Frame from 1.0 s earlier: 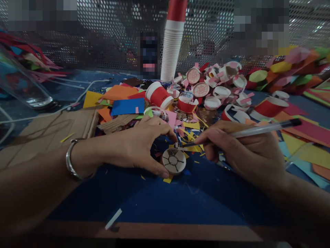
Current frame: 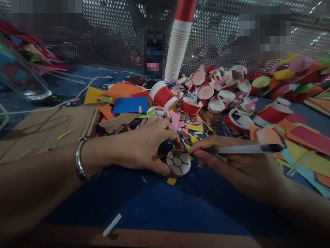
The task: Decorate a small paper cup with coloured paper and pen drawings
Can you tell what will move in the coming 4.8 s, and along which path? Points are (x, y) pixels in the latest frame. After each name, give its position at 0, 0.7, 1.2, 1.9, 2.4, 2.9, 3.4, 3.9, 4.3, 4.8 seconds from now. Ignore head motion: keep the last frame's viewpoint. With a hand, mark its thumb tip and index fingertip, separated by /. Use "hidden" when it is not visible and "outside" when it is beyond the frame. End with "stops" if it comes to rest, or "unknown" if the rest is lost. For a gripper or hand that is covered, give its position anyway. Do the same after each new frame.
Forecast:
clear pen with black ends: (233, 149) (226, 141) (207, 138) (217, 139) (228, 146) (223, 149) (229, 144) (246, 140) (245, 140) (235, 144)
left hand: (174, 176)/(179, 151) (171, 173)/(174, 154) (173, 173)/(174, 153) (170, 171)/(174, 153) (169, 173)/(169, 154) (172, 172)/(170, 154) (172, 173)/(171, 153) (172, 175)/(174, 151) (174, 178)/(178, 150) (175, 177)/(175, 153)
right hand: (196, 154)/(191, 156) (193, 151)/(195, 167) (184, 147)/(193, 169) (183, 148)/(179, 157) (188, 148)/(185, 154) (186, 153)/(180, 156) (190, 150)/(184, 153) (202, 145)/(195, 147) (201, 146)/(197, 151) (194, 152)/(193, 162)

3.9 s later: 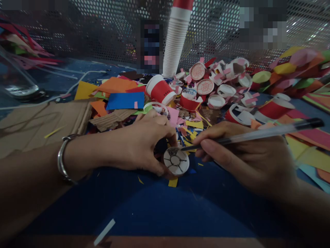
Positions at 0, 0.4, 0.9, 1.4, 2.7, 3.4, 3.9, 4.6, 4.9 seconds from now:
clear pen with black ends: (252, 136) (251, 137) (240, 142) (231, 149) (233, 146) (222, 149) (226, 148) (228, 149) (225, 152)
right hand: (202, 143)/(195, 145) (201, 144)/(197, 149) (194, 151)/(193, 161) (188, 160)/(188, 170) (190, 152)/(185, 158) (183, 157)/(177, 159) (185, 156)/(180, 159) (185, 157)/(180, 163) (185, 157)/(180, 164)

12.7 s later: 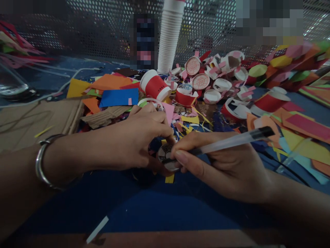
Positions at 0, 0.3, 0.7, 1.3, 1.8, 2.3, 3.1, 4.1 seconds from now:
left hand: (168, 170)/(165, 153) (169, 170)/(163, 152) (170, 169)/(165, 153) (169, 172)/(162, 153) (169, 170)/(162, 152) (168, 168)/(164, 152) (164, 165)/(162, 153) (163, 162)/(161, 153)
right hand: (177, 156)/(176, 168) (178, 153)/(180, 167) (178, 155)/(177, 166) (181, 150)/(178, 161) (181, 150)/(178, 160) (181, 152)/(178, 161) (177, 154)/(174, 161) (176, 152)/(178, 166)

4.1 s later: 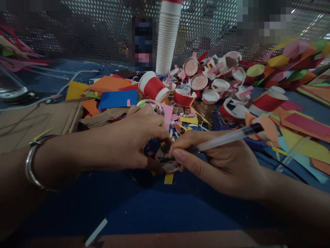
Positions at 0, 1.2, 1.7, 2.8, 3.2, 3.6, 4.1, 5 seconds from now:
clear pen with black ends: (213, 144) (215, 144) (216, 144) (218, 142) (217, 144) (226, 135) stops
left hand: (163, 163)/(160, 154) (162, 161)/(161, 152) (161, 161)/(161, 153) (163, 162)/(158, 154) (164, 165)/(159, 156) (164, 166)/(157, 156) (163, 168)/(169, 151) (161, 168)/(167, 152)
right hand: (175, 153)/(177, 167) (176, 153)/(176, 166) (174, 154)/(172, 163) (177, 153)/(174, 163) (175, 155)/(173, 164) (182, 146)/(181, 157) (186, 145)/(188, 156) (185, 147)/(187, 159)

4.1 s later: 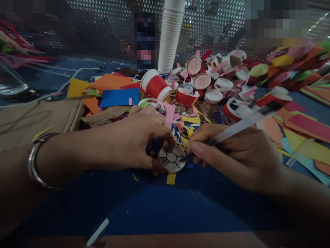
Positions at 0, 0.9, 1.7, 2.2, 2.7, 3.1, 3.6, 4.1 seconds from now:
clear pen with black ends: (231, 132) (232, 134) (228, 132) (224, 131) (225, 130) stops
left hand: (165, 167)/(171, 150) (163, 167)/(169, 152) (163, 166)/(169, 152) (164, 166)/(168, 153) (164, 166)/(167, 153) (166, 164)/(165, 154) (165, 164)/(167, 154) (165, 165)/(170, 155)

